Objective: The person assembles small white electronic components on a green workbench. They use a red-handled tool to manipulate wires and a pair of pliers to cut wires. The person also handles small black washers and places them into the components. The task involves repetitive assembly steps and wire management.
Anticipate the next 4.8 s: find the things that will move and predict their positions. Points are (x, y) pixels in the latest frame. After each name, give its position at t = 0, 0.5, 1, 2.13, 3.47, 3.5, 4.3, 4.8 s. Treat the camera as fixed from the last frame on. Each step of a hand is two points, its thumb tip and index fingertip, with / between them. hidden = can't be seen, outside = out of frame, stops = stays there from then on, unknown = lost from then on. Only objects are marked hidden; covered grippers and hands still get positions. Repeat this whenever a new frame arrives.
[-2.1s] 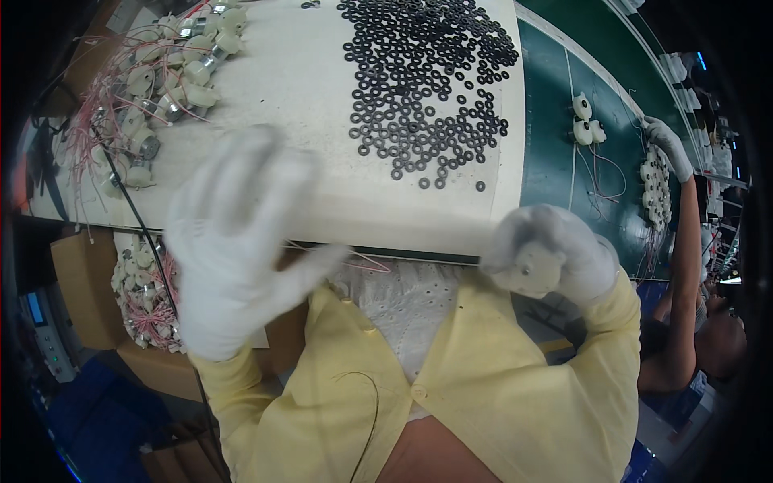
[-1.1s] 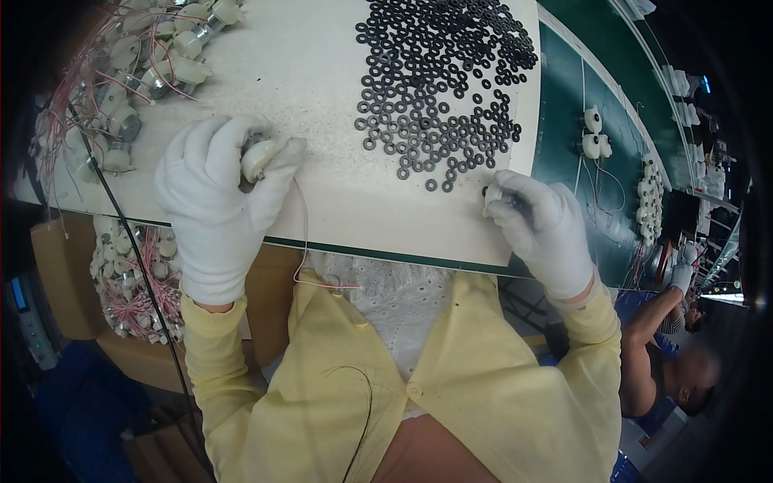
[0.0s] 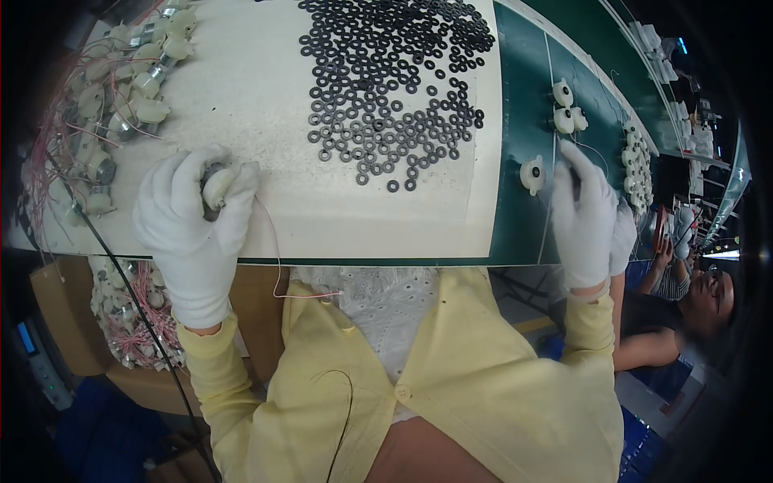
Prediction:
white geared motor with wires: (219, 187) (411, 214) (580, 254) (474, 164) (522, 173) (525, 174) (576, 143) (576, 143)
white geared motor with wires: (149, 111) (149, 111) hidden (225, 152) (231, 160) (231, 159) (212, 174) (372, 178)
left hand: (247, 177)/(213, 154) (414, 363)/(397, 253) (189, 123)/(178, 87) (240, 151)/(214, 124) (259, 155)/(226, 139) (259, 156)/(225, 140) (226, 167)/(203, 146) (344, 316)/(310, 254)
right hand: (552, 170)/(555, 150) (450, 278)/(389, 245) (592, 203)/(547, 232) (477, 172)/(472, 139) (521, 171)/(529, 151) (524, 171)/(531, 154) (589, 173)/(595, 156) (333, 316)/(304, 303)

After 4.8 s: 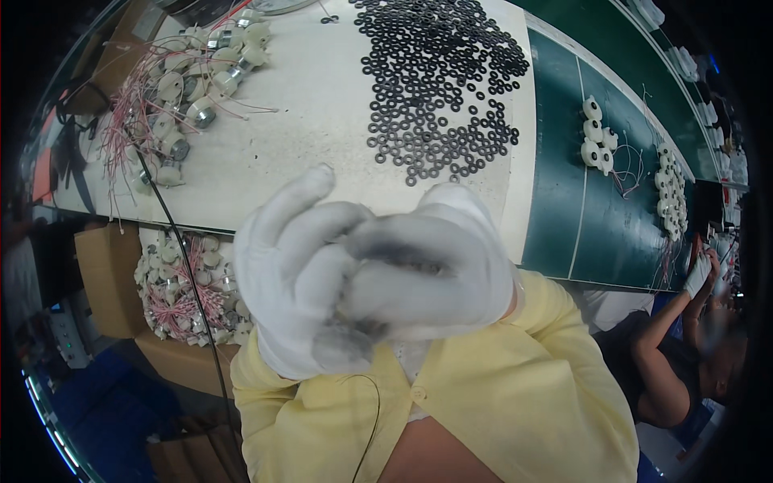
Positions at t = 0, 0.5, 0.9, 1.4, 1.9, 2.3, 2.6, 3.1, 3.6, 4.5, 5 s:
white geared motor with wires: (421, 181) (528, 207) (540, 180) (546, 162) (535, 145) (521, 144) (528, 193) (561, 192) (571, 192) (603, 122) (627, 122)
white geared motor with wires: (254, 54) (256, 39) (261, 83) (273, 152) (272, 154) (273, 154) (272, 155) (269, 154) (265, 154) (255, 157) (240, 197)
left hand: (384, 281)/(361, 230) (257, 53)/(251, 38) (287, 124)/(290, 97) (290, 147)/(272, 120) (292, 146)/(273, 129) (293, 146)/(274, 128) (291, 147)/(273, 129) (284, 147)/(269, 127) (278, 145)/(264, 127) (262, 148)/(247, 132) (220, 183)/(206, 138)
right hand: (374, 287)/(353, 260) (537, 217)/(530, 194) (542, 186)/(543, 160) (552, 151)/(542, 146) (542, 129)/(539, 134) (524, 143)/(525, 137) (535, 202)/(540, 184) (571, 187)/(572, 178) (556, 194)/(568, 167) (614, 129)/(598, 101) (335, 182)/(251, 133)

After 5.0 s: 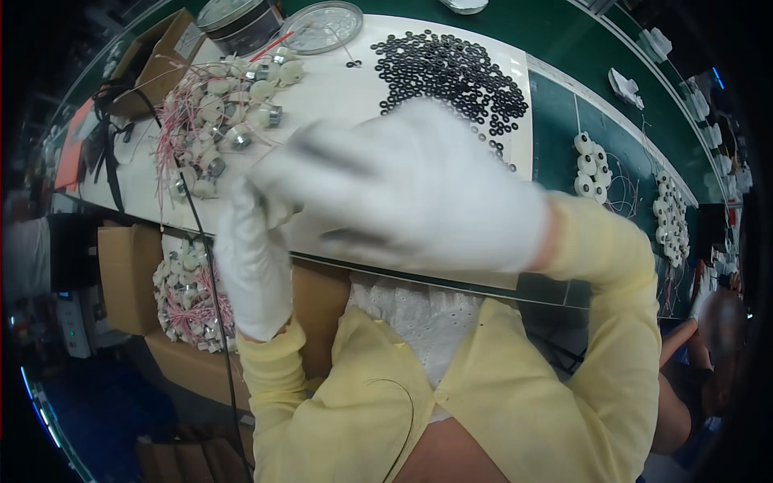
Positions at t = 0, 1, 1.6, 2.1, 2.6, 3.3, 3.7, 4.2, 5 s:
white geared motor with wires: (278, 210) (542, 217) (546, 197) (536, 197) (524, 186) (526, 203) (521, 203) (546, 231) (607, 211)
white geared motor with wires: (266, 116) (320, 146) (343, 164) (341, 179) (340, 180) (337, 172) (336, 177) (325, 183) (323, 186)
left hand: (260, 197)/(249, 157) (323, 144)/(310, 138) (337, 157)/(332, 156) (336, 172)/(331, 161) (331, 180)/(336, 161) (331, 178)/(329, 161) (331, 178)/(328, 164) (320, 184)/(324, 159) (316, 186)/(319, 161)
right hand: (358, 205)/(297, 159) (524, 230)/(544, 208) (554, 172)/(531, 187) (535, 195)/(536, 185) (530, 192)/(523, 174) (540, 209)/(529, 198) (531, 212)/(526, 200) (561, 235)/(558, 218) (605, 239)/(601, 232)

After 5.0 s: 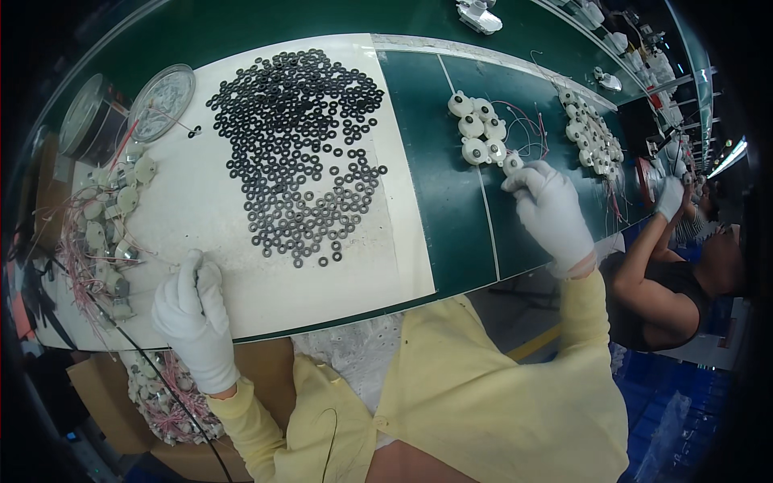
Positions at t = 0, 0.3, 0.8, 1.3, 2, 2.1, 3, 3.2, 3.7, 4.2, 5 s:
white geared motor with wires: (205, 274) (186, 293) (283, 363) (439, 250) (460, 210) (466, 210) (427, 222) (407, 225) (351, 252) (368, 260) (436, 233)
white geared motor with wires: (144, 169) (144, 169) (144, 169) (145, 159) (147, 146) (154, 161) hidden hidden (230, 247) (271, 287) (257, 283)
left hand: (203, 274)/(193, 251) (181, 293)/(158, 265) (318, 347)/(265, 276) (149, 152)/(133, 136) (156, 144)/(143, 140) (162, 158)/(150, 152) (216, 238)/(208, 215) (220, 254)/(205, 234) (227, 240)/(214, 225) (265, 282)/(251, 259) (248, 284)/(242, 255)
right hand: (521, 192)/(513, 186) (528, 196)/(511, 180) (327, 345)/(288, 310) (451, 254)/(430, 232) (441, 219)/(454, 193) (446, 219)/(457, 199) (431, 216)/(414, 200) (418, 223)/(398, 205) (362, 249)/(351, 231) (384, 256)/(364, 245) (457, 220)/(449, 204)

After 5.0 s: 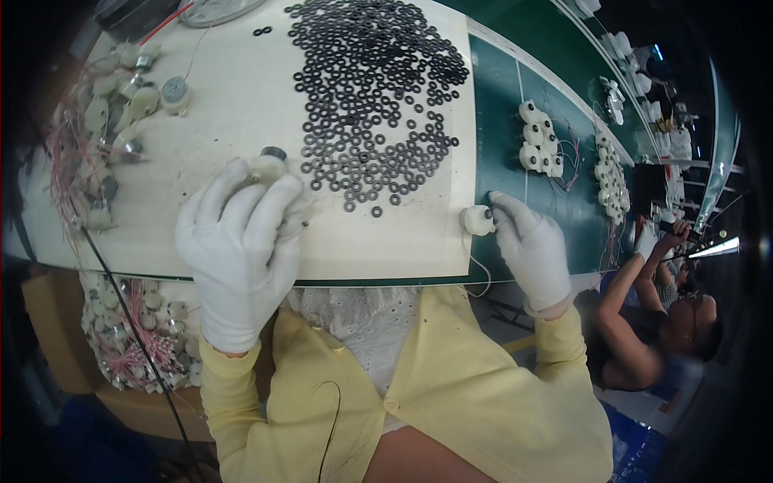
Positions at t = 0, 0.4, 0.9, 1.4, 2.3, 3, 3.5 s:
white geared motor with wires: (478, 220) (491, 216) (552, 188) stops
white geared motor with wires: (294, 217) (287, 217) (288, 237) (420, 288) (587, 294) (429, 228) (439, 204)
white geared motor with wires: (268, 165) (268, 165) (268, 165) (268, 165) (200, 255) (231, 227) (235, 228)
left hand: (279, 216)/(291, 179) (273, 214)/(284, 181) (276, 236)/(283, 203) (384, 254)/(379, 224) (222, 222)/(215, 222) (236, 205)/(228, 220) (237, 206)/(229, 217)
right hand: (497, 214)/(496, 197) (479, 228)/(496, 198) (560, 203)/(582, 180) (452, 211)/(346, 237) (586, 317)/(575, 254) (425, 240)/(422, 205) (444, 215)/(432, 180)

